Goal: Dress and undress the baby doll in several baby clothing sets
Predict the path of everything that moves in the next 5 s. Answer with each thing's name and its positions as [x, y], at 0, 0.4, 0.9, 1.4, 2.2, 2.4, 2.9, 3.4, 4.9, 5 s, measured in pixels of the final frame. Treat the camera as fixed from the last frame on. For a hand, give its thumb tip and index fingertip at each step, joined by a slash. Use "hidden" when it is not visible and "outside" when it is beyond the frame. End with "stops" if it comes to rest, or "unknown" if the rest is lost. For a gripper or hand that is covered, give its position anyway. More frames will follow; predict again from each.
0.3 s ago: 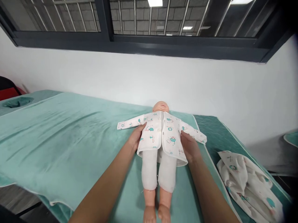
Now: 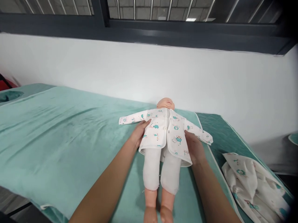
left hand: [152, 121]/[153, 121] [151, 121]/[152, 119] [151, 121]/[153, 119] [151, 122]/[154, 121] [140, 118]/[142, 117] [133, 117]/[134, 116] [123, 114]/[125, 113] [120, 115]/[120, 112] [117, 114]/[115, 112] [120, 114]/[118, 111]
right hand: [185, 131]/[180, 127] [180, 127]/[174, 125] [181, 130]/[175, 127] [181, 131]/[178, 126] [189, 129]/[187, 125] [193, 129]/[191, 124] [206, 125]/[203, 121] [209, 127]/[208, 122] [215, 132]/[225, 127] [213, 130]/[221, 124]

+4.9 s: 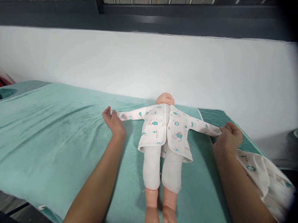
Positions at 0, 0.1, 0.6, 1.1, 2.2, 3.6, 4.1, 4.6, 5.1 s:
white printed baby shirt: [167, 128] [167, 128] [167, 128] [166, 128] [167, 136] [175, 152] [183, 157] [189, 171] hidden
left hand: [114, 111]/[111, 109] [117, 111]/[114, 107] [133, 112]/[134, 110] [146, 116]/[147, 117] [140, 154]/[138, 150] [154, 144]/[154, 140] [145, 141]/[147, 141] [138, 138]/[138, 140] [128, 140]/[124, 139]
right hand: [218, 128]/[229, 123] [216, 126]/[225, 120] [194, 123]/[197, 114] [187, 123]/[188, 115] [185, 160]/[189, 151] [180, 154]/[177, 146] [186, 153]/[181, 151] [198, 152]/[194, 151] [215, 172]/[212, 167]

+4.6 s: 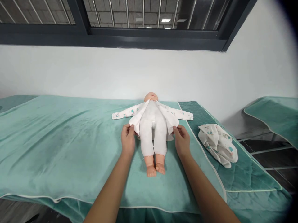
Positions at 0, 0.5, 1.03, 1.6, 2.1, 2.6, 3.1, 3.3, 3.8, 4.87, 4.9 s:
white printed baby shirt: [154, 114] [133, 118] stops
white printed baby pants: [218, 144] [218, 144] [220, 135] [206, 146] [189, 152] [187, 156] [191, 166] [184, 179] outside [153, 183] [153, 183]
left hand: [133, 125]/[133, 128] [126, 129]/[123, 129] [138, 152]/[139, 152] [160, 176]/[163, 163] [157, 168]/[160, 160] [162, 178]/[165, 165] [205, 202]/[196, 151] [184, 181]/[195, 169] unknown
right hand: [175, 127]/[173, 128] [186, 137]/[185, 135] [223, 148]/[222, 145] [230, 132]/[223, 133] [208, 149]/[206, 143] [197, 162]/[181, 155] [225, 149]/[213, 145] [221, 156]/[200, 140] unknown

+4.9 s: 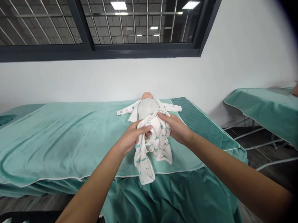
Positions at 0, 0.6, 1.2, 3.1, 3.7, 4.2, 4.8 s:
white printed baby pants: [153, 142] [155, 144] [155, 144] [158, 135] [158, 127] [154, 124] [155, 123]
left hand: [152, 128]/[151, 128] [156, 135]/[158, 129] [155, 135]/[157, 134] [158, 124]/[157, 115] [153, 116]/[154, 109] [149, 114]/[148, 112] [153, 119]/[151, 118]
right hand: [159, 114]/[152, 119] [163, 115]/[155, 115] [162, 123]/[156, 124] unknown

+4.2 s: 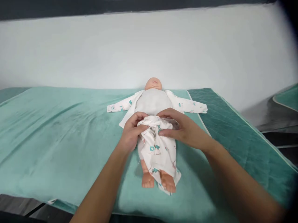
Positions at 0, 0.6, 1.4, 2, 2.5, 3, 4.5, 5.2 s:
white printed baby pants: [157, 147] [160, 144] [157, 143] [156, 143] [156, 139] [157, 145] [161, 181] [162, 170]
left hand: [150, 125]/[148, 119] [157, 134]/[153, 129] [158, 135]/[153, 121] [146, 123]/[148, 122] [146, 123]/[146, 119] [147, 128]/[148, 127] [145, 197]/[140, 197] [143, 169]/[150, 170]
right hand: [160, 130]/[159, 118] [157, 118]/[164, 120] [153, 118]/[150, 115] [151, 134]/[148, 131] [153, 125]/[148, 122] [153, 131]/[147, 125] [155, 151]/[158, 151] [155, 147]/[157, 149]

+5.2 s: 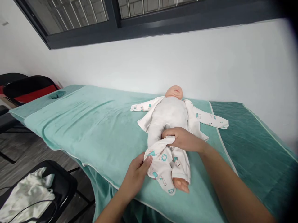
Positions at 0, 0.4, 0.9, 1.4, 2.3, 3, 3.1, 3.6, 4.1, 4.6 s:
white printed baby pants: [167, 162] [163, 152] [163, 145] [162, 148] [162, 143] [164, 136] [164, 137] [163, 138] [168, 137] [167, 136]
left hand: [152, 155]/[157, 159] [149, 132]/[147, 137] [146, 120]/[150, 126] [152, 130]/[151, 126] [152, 118]/[151, 119] [151, 103]/[150, 104] [151, 105]/[150, 106] [153, 107]/[152, 109] [154, 109]/[153, 111] [155, 108]/[154, 111]
right hand: [165, 143]/[166, 145] [165, 137]/[167, 140] [168, 130]/[170, 133] [164, 139]/[168, 137] [172, 121]/[174, 124] [188, 112]/[190, 112] [187, 113]/[189, 112] [183, 111]/[185, 110] [182, 106]/[185, 110] [184, 115]/[184, 118]

